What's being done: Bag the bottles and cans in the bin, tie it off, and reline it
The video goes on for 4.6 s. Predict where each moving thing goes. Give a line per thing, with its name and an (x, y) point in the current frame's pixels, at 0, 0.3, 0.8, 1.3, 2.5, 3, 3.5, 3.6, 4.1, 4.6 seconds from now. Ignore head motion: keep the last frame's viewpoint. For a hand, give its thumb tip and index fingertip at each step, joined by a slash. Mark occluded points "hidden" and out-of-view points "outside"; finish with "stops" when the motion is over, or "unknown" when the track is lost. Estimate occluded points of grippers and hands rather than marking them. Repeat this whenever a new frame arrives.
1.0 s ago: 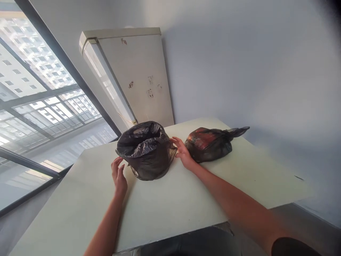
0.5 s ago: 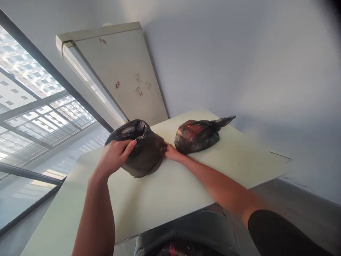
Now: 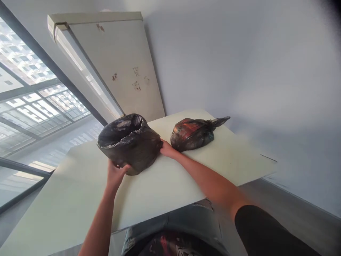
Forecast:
small bin lined with a black bag: (131, 144) (133, 144) (134, 143) (134, 146) hidden (182, 121) stops
loose black trash bag: (193, 134) (193, 134) (193, 134) (193, 134) (225, 159) (201, 175) (145, 153) (141, 148) (139, 153) (136, 152)
left hand: (130, 161)/(119, 152) (138, 165)/(123, 154) (139, 165)/(128, 154) (138, 164)/(128, 154) unknown
right hand: (158, 149)/(152, 142) (158, 150)/(152, 145) (158, 151)/(151, 148) (167, 160)/(166, 162) (250, 177)/(248, 177) (224, 192)/(225, 192) (148, 161)/(151, 161) (143, 156)/(145, 156) (146, 163)/(140, 151) (156, 149)/(158, 143)

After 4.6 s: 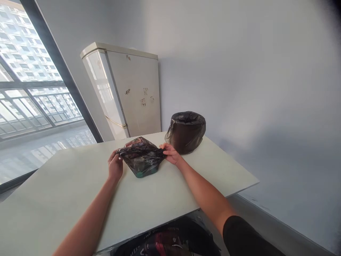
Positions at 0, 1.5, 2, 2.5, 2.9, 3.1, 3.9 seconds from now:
loose black trash bag: (141, 156) (142, 160) (142, 159) (141, 162) (143, 160) (145, 158) (142, 164)
orange soda can: hidden (145, 158) (145, 158) (145, 158) (145, 158) (174, 227) (146, 159)
right hand: (163, 153)/(164, 149) (165, 149)/(164, 149) (165, 152)/(161, 142) (149, 162)/(145, 165) (154, 180)/(148, 178) outside/(152, 228) (144, 164)/(139, 161)

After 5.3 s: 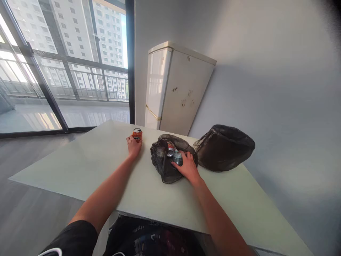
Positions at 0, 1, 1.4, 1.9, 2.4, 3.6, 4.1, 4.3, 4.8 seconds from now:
clear plastic bottle with teal cap: (178, 158) (180, 148) (177, 152) (154, 140) (115, 128) (122, 127) stops
left hand: (141, 141)/(135, 136) (165, 151)/(171, 146) (173, 156)/(176, 145) (156, 147)/(150, 132) (122, 129)/(110, 124) (166, 151)/(169, 144) (154, 149)/(158, 142) (153, 152)/(158, 143) (158, 155)/(162, 150)
right hand: (174, 162)/(179, 152) (182, 153)/(186, 148) (179, 157)/(181, 151) (180, 158)/(180, 157) (180, 159)/(179, 157) (183, 156)/(189, 142) (178, 157)/(178, 148) (179, 155)/(174, 153) (171, 172)/(163, 159)

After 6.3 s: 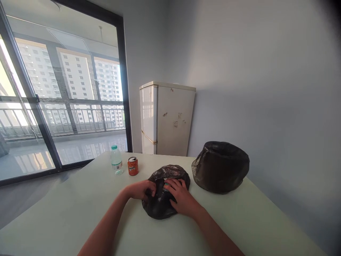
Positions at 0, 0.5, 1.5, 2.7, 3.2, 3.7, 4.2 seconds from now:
loose black trash bag: (165, 191) (163, 191) (165, 189) (164, 198) (164, 198) (166, 195) (167, 193)
clear plastic bottle with teal cap: hidden (169, 188) (187, 184) (171, 171) (151, 187) (89, 186) hidden
left hand: (145, 200)/(152, 198) (141, 203)/(147, 208) (141, 200)/(147, 204) (160, 182)/(159, 163) (155, 199)/(149, 176) (99, 191)/(86, 185) unknown
right hand: (173, 200)/(164, 189) (176, 189)/(169, 182) (192, 175)/(193, 167) (191, 176)/(186, 172) (174, 195)/(162, 189) (176, 187)/(170, 175) (173, 191)/(177, 198)

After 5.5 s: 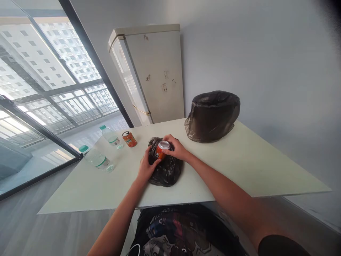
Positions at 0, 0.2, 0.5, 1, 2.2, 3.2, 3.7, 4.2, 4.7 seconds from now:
loose black trash bag: (166, 166) (167, 168) (167, 168) (168, 174) (164, 164) (156, 147) (155, 146) (164, 145) (163, 146)
orange soda can: (163, 149) (160, 149) (166, 145) (161, 152) (118, 158) stops
left hand: (160, 159)/(151, 145) (158, 158)/(153, 147) (152, 155)/(154, 149) (162, 163)/(154, 149) (126, 157)/(110, 154) (145, 137)/(141, 134) (156, 142)/(152, 137) (161, 154)/(166, 150) (169, 155)/(170, 152)
right hand: (163, 150)/(163, 141) (161, 155)/(161, 140) (168, 142)/(169, 136) (165, 149)/(165, 144) (168, 144)/(168, 145) (183, 137)/(185, 130) (169, 142)/(171, 141) (186, 136)/(186, 132) (178, 144)/(177, 142)

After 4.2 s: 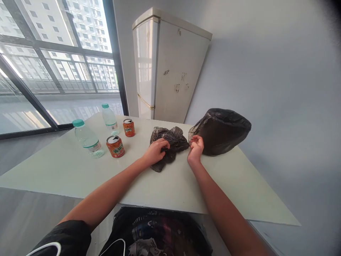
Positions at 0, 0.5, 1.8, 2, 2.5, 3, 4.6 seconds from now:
loose black trash bag: (169, 145) (167, 145) (155, 146) (156, 146) (170, 145) (182, 145) (185, 148)
left hand: (161, 153)/(168, 150) (169, 156)/(171, 153) (171, 154)/(168, 158) (172, 148)/(169, 154) (165, 148)/(166, 151) (161, 145)/(162, 148) (175, 153)/(173, 160)
right hand: (191, 143)/(192, 138) (179, 147)/(179, 146) (165, 156)/(167, 157) (174, 154)/(174, 151) (187, 146)/(176, 150) (202, 139)/(193, 149) unknown

